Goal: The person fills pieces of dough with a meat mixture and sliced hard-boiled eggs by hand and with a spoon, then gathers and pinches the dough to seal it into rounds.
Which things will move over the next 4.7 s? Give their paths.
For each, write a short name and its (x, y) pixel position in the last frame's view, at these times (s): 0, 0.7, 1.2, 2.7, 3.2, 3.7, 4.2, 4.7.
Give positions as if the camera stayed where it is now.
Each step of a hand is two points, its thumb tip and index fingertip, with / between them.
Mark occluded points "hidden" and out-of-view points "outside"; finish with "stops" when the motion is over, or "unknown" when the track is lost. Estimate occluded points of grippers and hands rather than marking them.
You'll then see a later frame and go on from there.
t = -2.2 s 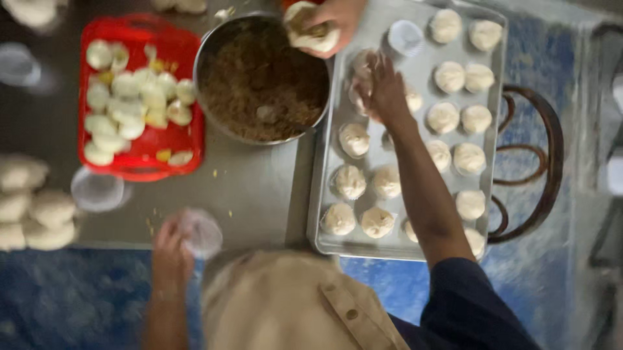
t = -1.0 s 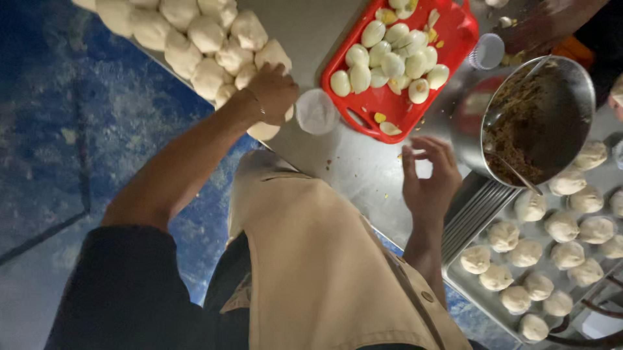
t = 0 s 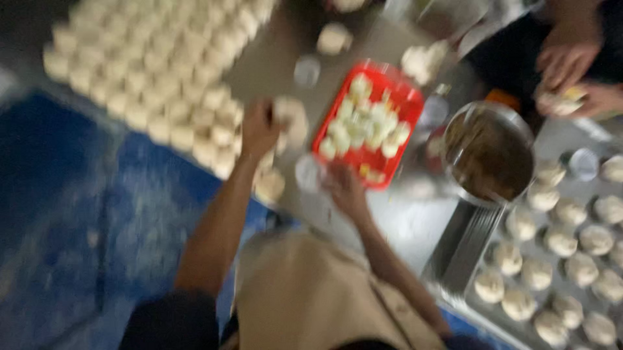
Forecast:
dough piece: (289, 122) (327, 142) (384, 176) (410, 188) (417, 210) (413, 203) (391, 214) (392, 208)
left hand: (288, 120)/(274, 108) (304, 102)/(358, 86) (352, 128)/(388, 116) (391, 167)/(410, 135) (382, 155)/(432, 157) (385, 162)/(423, 171) (376, 170)/(416, 191) (366, 161)/(424, 167)
right hand: (323, 180)/(330, 164) (344, 151)/(349, 144) (387, 176)/(360, 114) (407, 209)/(423, 140) (438, 214)/(458, 157) (449, 230)/(452, 159) (475, 169)/(451, 138) (437, 232)/(450, 181)

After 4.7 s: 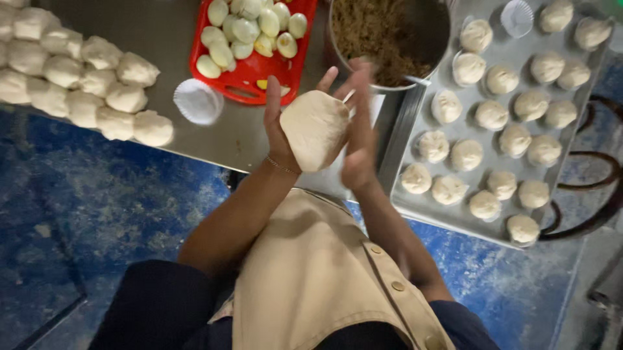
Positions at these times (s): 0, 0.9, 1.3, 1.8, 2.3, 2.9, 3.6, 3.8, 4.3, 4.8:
dough piece: (313, 129) (372, 158) (377, 136) (338, 105) (293, 83) (289, 56) (284, 60) (291, 57) (313, 28) (321, 11)
metal spoon: (416, 80) (416, 80) (416, 80) (416, 80) (385, 68) (370, 65) (352, 60) (361, 64) (362, 35) (344, 23)
left hand: (264, 79)/(341, 65) (401, 186)/(423, 113) (381, 141)/(382, 65) (326, 95)/(331, 96) (292, 82)/(296, 76) (287, 45)/(300, 49) (279, 54)/(290, 54) (278, 50)/(295, 52) (285, 7)/(322, 13) outside
right hand: (346, 156)/(364, 79) (361, 158)/(351, 135) (381, 146)/(363, 128) (355, 123)/(354, 102) (395, 77)/(401, 73) (374, 59)/(373, 52) (364, 69)/(366, 74) (375, 73)/(377, 77) (381, 56)/(384, 52) (356, 66)/(353, 35)

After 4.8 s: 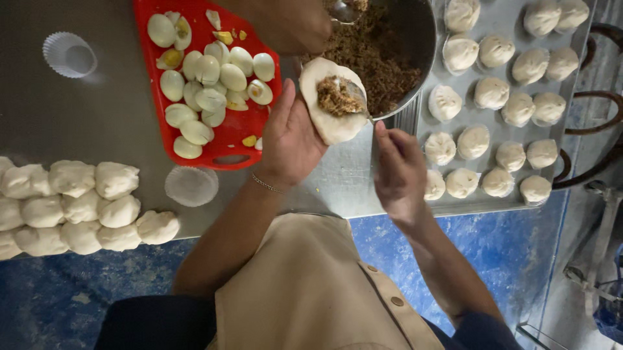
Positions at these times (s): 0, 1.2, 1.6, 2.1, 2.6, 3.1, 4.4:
dough piece: (333, 100) (179, 221) (176, 238) (214, 219) (215, 218) (217, 214) (226, 216)
metal spoon: (362, 107) hidden (398, 123) stops
egg yolk piece: (249, 141) (249, 141) (249, 141) (249, 141) (249, 141) hidden (246, 170)
egg white slice: (259, 144) (259, 144) (259, 144) (270, 153) (275, 162) hidden (272, 165)
left hand: (285, 82)/(335, 69) (149, 231)/(166, 209) (147, 256)/(167, 222) (191, 223)/(203, 201) (192, 223)/(204, 201) (194, 218)/(206, 196) (220, 213)/(223, 198)
right hand: (383, 147)/(378, 124) (322, 131)/(314, 124) (263, 154)/(263, 140) (266, 156)/(274, 151) (274, 173)/(274, 159) (256, 156)/(257, 150) (280, 149)/(286, 143)

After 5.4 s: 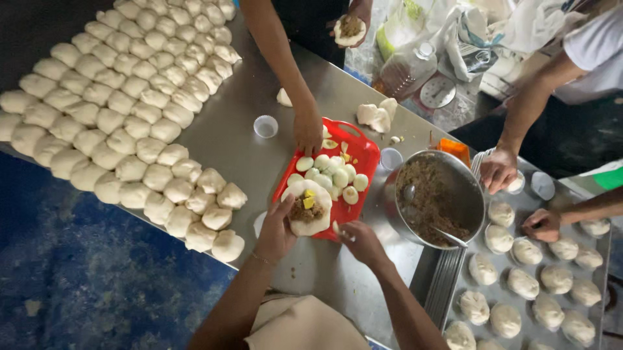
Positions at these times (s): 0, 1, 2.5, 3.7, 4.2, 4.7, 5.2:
dough piece: (307, 207) (366, 197) (421, 245) (331, 224) (333, 218) (361, 203) (359, 205)
egg yolk piece: (309, 201) (360, 169) (407, 222) hidden hidden hidden hidden
egg white slice: (337, 228) (368, 193) (435, 250) hidden hidden hidden (372, 206)
left hand: (290, 194)/(300, 184) (371, 198)/(370, 173) (430, 241)/(422, 221) (337, 226)/(335, 201) (333, 222)/(341, 198) (368, 207)/(369, 190) (359, 211)/(366, 188)
right hand: (341, 235)/(340, 227) (382, 196)/(382, 177) (432, 276)/(446, 257) (344, 248)/(352, 235) (347, 239)/(357, 227) (370, 218)/(377, 198) (368, 216)/(380, 196)

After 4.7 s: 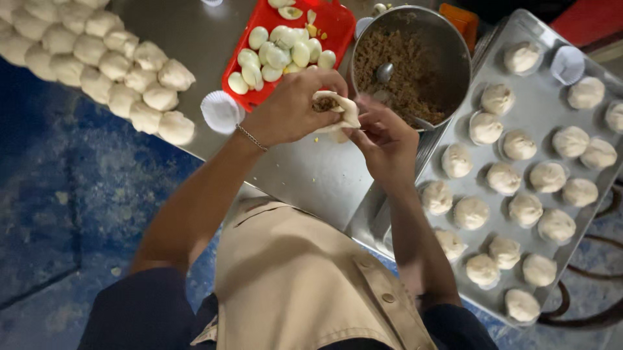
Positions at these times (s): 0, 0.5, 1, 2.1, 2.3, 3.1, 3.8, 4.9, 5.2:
dough piece: (335, 113) (332, 115) (341, 110) (327, 119) stops
left hand: (342, 117)/(342, 96) (330, 122)/(340, 94) (352, 111)/(359, 89) (335, 117)/(343, 98) (335, 129)/(345, 98) (301, 76)/(333, 91) (303, 95)/(326, 88) (308, 93)/(333, 92) (310, 77)/(336, 86)
right hand: (348, 130)/(356, 107) (346, 129)/(360, 105) (352, 129)/(370, 106) (340, 135)/(358, 107) (339, 135)/(349, 119) (332, 130)/(343, 116) (331, 131)/(343, 118) (332, 139)/(337, 121) (331, 132)/(340, 120)

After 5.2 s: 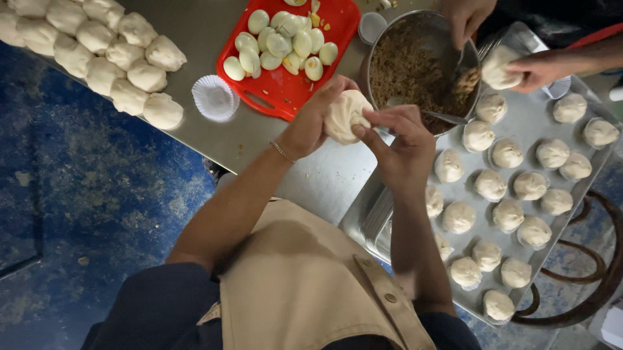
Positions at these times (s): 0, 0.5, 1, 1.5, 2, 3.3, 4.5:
dough piece: (348, 117) (347, 118) (344, 118) (337, 123) (333, 137) (294, 145) (254, 147)
left hand: (337, 73)/(360, 85) (334, 74)/(361, 95) (341, 75)/(362, 106) (327, 85)/(358, 115) (349, 96)/(348, 144) (286, 114)/(314, 132) (242, 128)/(267, 128)
right hand: (356, 132)/(368, 121) (354, 129)/(365, 115) (349, 131)/(365, 105) (348, 125)/(356, 112) (338, 140)/(345, 122) (282, 175)/(285, 139) (235, 172)/(254, 123)

